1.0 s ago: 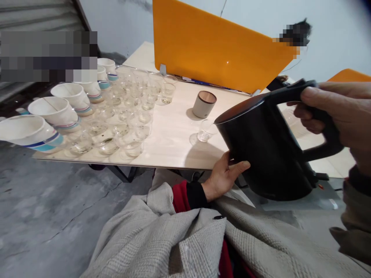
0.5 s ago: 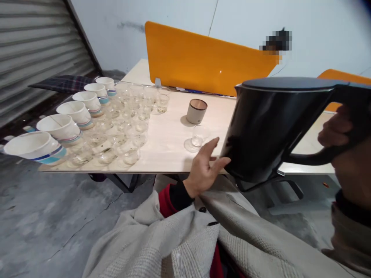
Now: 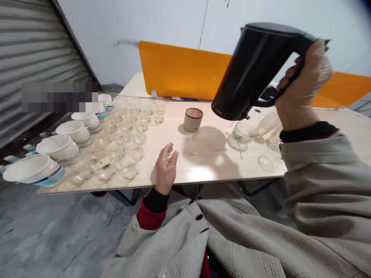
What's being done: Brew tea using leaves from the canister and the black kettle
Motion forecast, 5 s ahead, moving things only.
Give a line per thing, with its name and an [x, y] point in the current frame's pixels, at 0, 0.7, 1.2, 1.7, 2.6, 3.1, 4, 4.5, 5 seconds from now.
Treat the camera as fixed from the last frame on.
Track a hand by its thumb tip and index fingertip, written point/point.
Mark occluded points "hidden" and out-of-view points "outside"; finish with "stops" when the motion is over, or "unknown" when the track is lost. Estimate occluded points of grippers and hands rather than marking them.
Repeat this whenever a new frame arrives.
small gold spoon: hidden hidden hidden hidden [262, 129] [221, 136] [205, 141] [214, 138] [212, 140]
left hand: [177, 150]/[172, 144] [179, 152]/[177, 146] [180, 153]/[179, 146] [181, 154]/[179, 148] [182, 156]/[179, 150] [184, 157]/[182, 150] stops

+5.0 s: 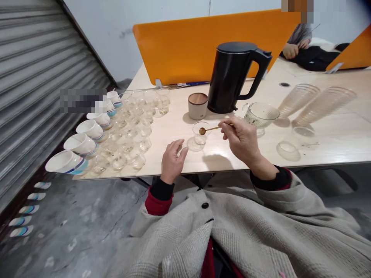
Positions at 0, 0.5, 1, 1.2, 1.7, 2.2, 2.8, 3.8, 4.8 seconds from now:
small gold spoon: [213, 128] [222, 124] [279, 107] [271, 114] [261, 117] [261, 116] [266, 112] [208, 132] [261, 118]
right hand: [222, 124]/[220, 129] [239, 121]/[235, 123] [297, 109]/[288, 107] [280, 110]/[275, 112] [268, 111]/[264, 116] [268, 112]/[264, 115] [286, 104]/[282, 111] [212, 128]/[212, 134] [270, 115]/[264, 117]

